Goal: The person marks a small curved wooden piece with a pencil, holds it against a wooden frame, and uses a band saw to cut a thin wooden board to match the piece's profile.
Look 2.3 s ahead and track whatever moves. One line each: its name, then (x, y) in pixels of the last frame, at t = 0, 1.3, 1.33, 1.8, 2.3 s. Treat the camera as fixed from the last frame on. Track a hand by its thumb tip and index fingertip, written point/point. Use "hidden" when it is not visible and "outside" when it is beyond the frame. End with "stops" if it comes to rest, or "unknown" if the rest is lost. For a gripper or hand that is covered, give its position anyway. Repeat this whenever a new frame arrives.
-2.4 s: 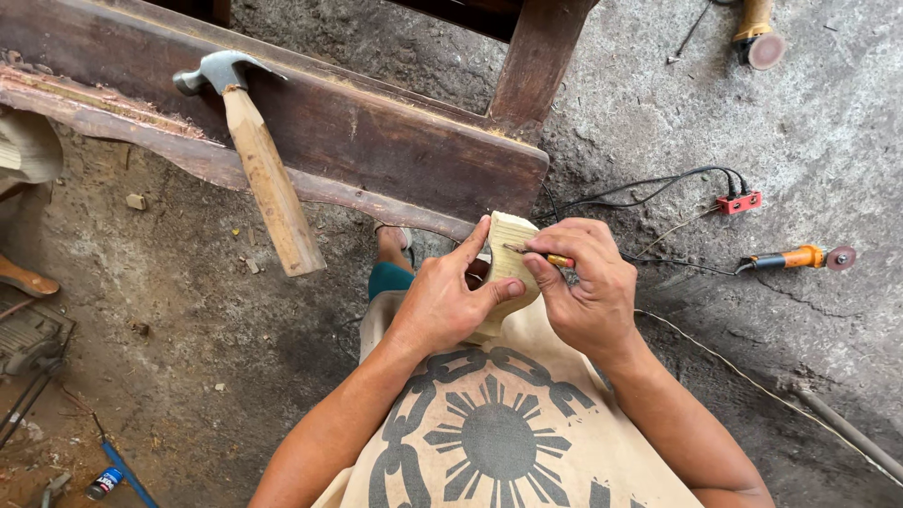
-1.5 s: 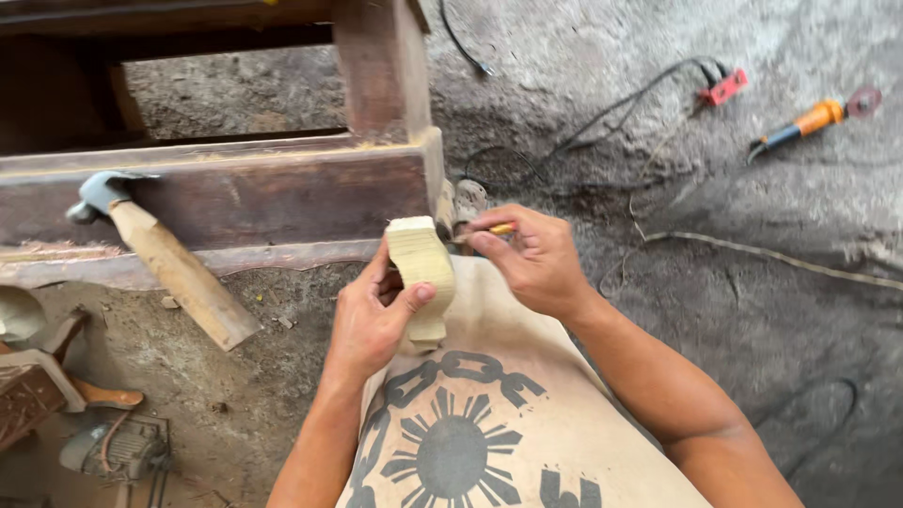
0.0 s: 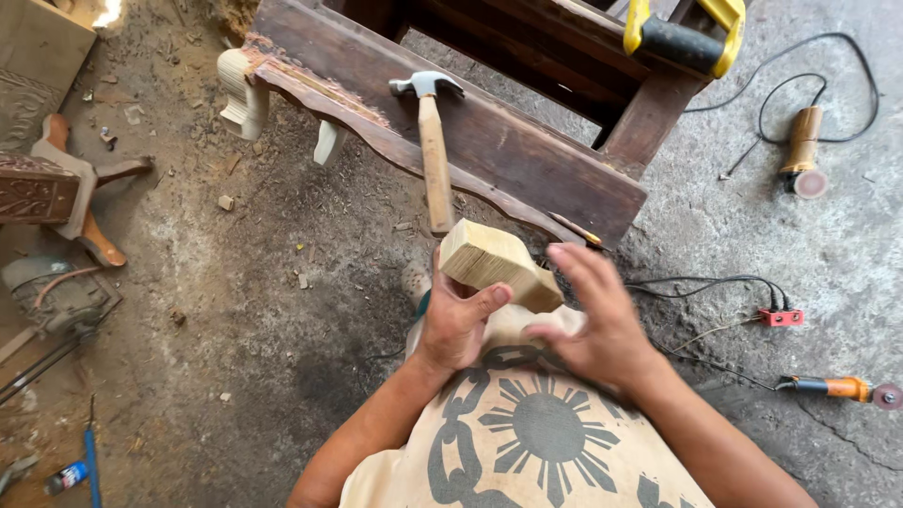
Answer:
small curved pale wooden piece: (497, 264) (33, 127) (17, 118) outside outside
right hand: (534, 314)/(554, 258) (52, 143)/(28, 106) (36, 130)/(8, 92) outside outside

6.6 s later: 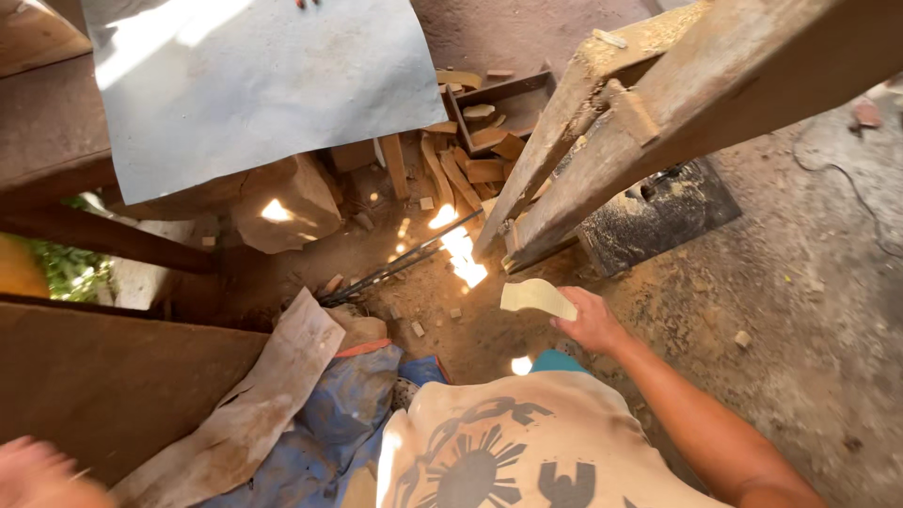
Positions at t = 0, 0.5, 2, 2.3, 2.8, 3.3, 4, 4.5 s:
small curved pale wooden piece: (539, 298) (655, 291) (667, 201) (664, 196) (660, 192) (658, 189) (651, 189) (650, 189)
left hand: (123, 445)/(117, 446) (594, 315)/(588, 308) (657, 215)/(649, 214) (654, 210)/(648, 210) (650, 207)/(644, 207) (650, 203)/(644, 203) (648, 223)/(643, 226) (645, 255)/(627, 249)
right hand: (554, 322)/(554, 295) (675, 311)/(669, 286) (679, 212)/(679, 193) (675, 205)/(676, 186) (672, 203)/(674, 185) (668, 200)/(670, 182) stops

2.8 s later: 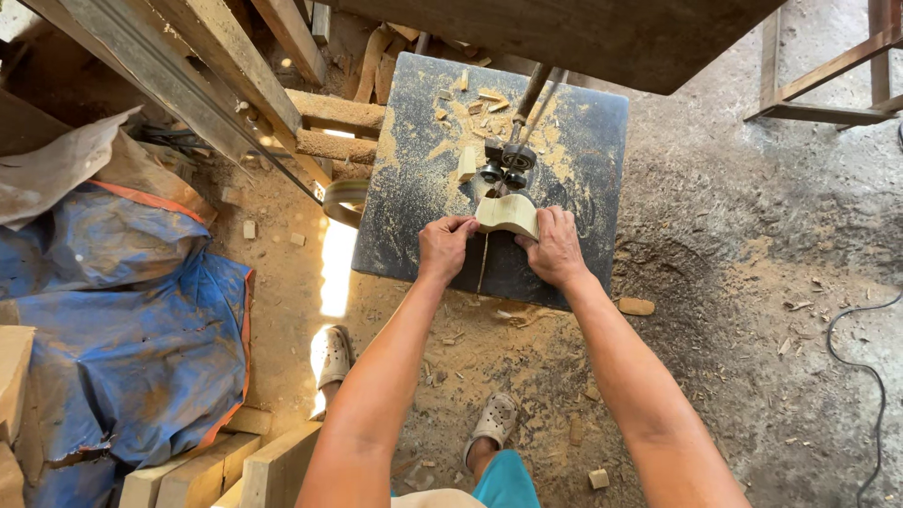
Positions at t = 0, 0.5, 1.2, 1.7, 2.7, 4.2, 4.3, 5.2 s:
small curved pale wooden piece: (508, 214) (507, 208) (508, 206) (509, 205) (496, 360) hidden hidden (635, 405)
thin notched plywood board: hidden hidden hidden hidden hidden outside outside (350, 452)
left hand: (475, 222)/(473, 218) (476, 216)/(474, 212) (454, 239)/(453, 241) (422, 276)/(407, 254) (447, 399)/(430, 368) outside outside outside
right hand: (519, 240)/(535, 218) (519, 234)/(536, 213) (519, 230)/(538, 208) (521, 229)/(538, 211) (507, 389)/(518, 364) unknown

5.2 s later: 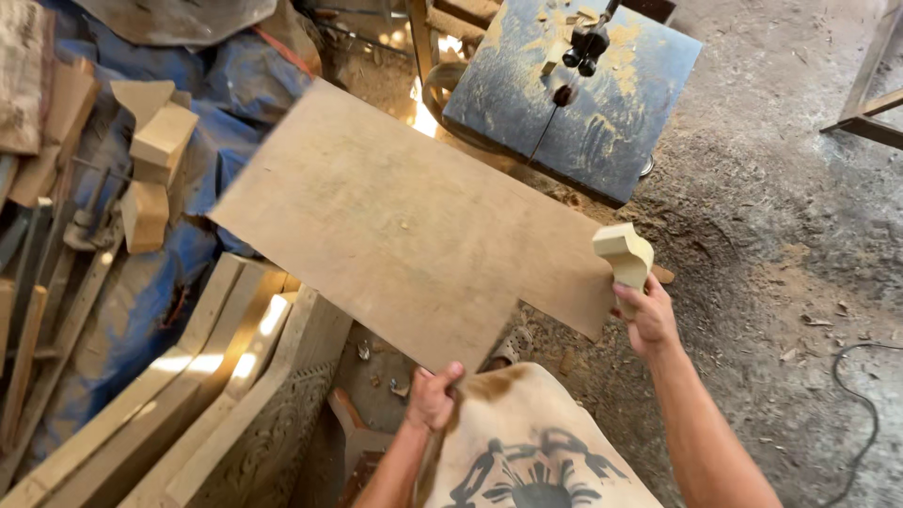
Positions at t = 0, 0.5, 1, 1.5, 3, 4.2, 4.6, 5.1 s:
small curved pale wooden piece: (626, 258) (729, 310) (808, 281) (809, 230) (569, 127) (571, 107) stops
thin notched plywood board: (409, 229) (506, 244) (589, 241) (607, 225) (622, 185) (625, 167) stops
left hand: (455, 364)/(455, 349) (546, 385)/(548, 393) (453, 243)/(436, 250) (447, 192)/(430, 196) (475, 156)/(463, 166) stops
right hand: (618, 289)/(622, 266) (708, 330)/(713, 315) (784, 295)/(792, 283) (785, 246)/(800, 243) (572, 149)/(593, 128) (575, 129)/(594, 112) stops

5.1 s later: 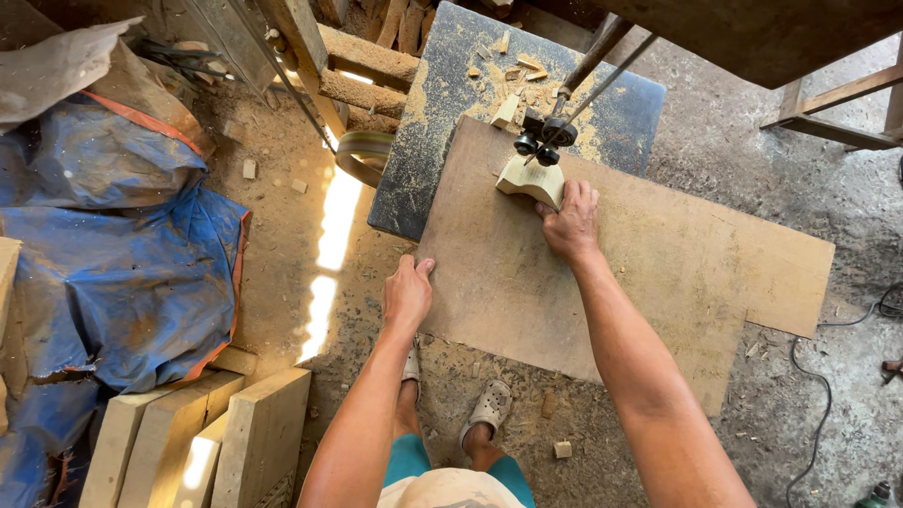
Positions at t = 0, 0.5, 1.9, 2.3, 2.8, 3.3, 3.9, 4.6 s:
small curved pale wooden piece: (532, 179) (533, 176) (535, 173) (536, 170) (538, 167) (541, 166) (542, 163) (557, 185)
right hand: (542, 208)/(560, 189) (541, 205)/(561, 188) (543, 200)/(563, 184) (544, 195)/(563, 181) (546, 194)/(565, 178) (548, 191)/(567, 178) (551, 186)/(571, 170) (558, 212)/(578, 190)

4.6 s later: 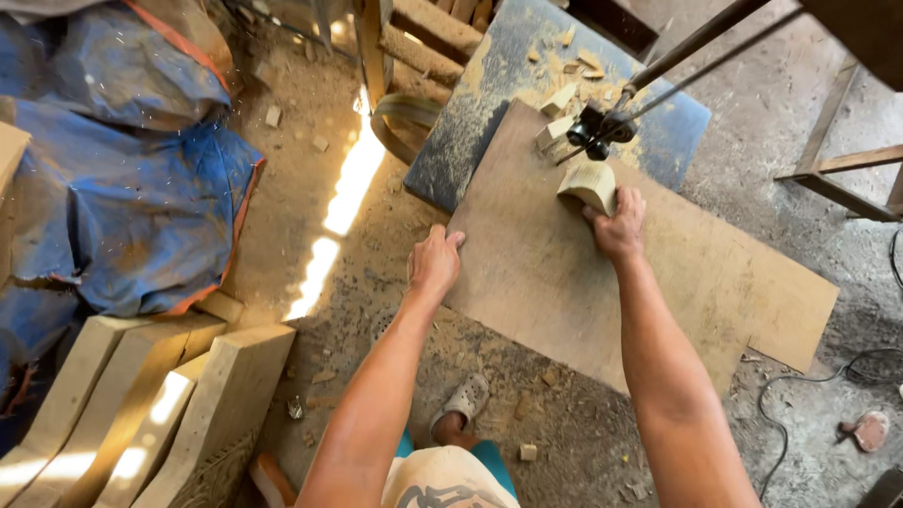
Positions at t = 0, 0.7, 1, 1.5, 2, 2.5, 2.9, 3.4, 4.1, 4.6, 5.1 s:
small curved pale wooden piece: (590, 185) (583, 174) (583, 174) (587, 170) (685, 270) (710, 380) (656, 439) (264, 343) outside hidden hidden
thin notched plywood board: (621, 261) (620, 255) (620, 255) (619, 252) (611, 255) (601, 276) (528, 328) (168, 381) outside stops
left hand: (458, 237)/(444, 242) (460, 232)/(450, 244) (460, 232)/(449, 244) (460, 231)/(448, 243) (454, 235)/(441, 242) (439, 252)/(429, 258) (328, 357)/(317, 357) outside outside outside outside
right hand: (585, 212)/(610, 193) (575, 199)/(599, 186) (573, 197)/(599, 187) (577, 191)/(603, 179) (667, 289)/(701, 278) (696, 383)/(698, 374) (643, 448)/(645, 427) (279, 368)/(276, 344) outside unknown

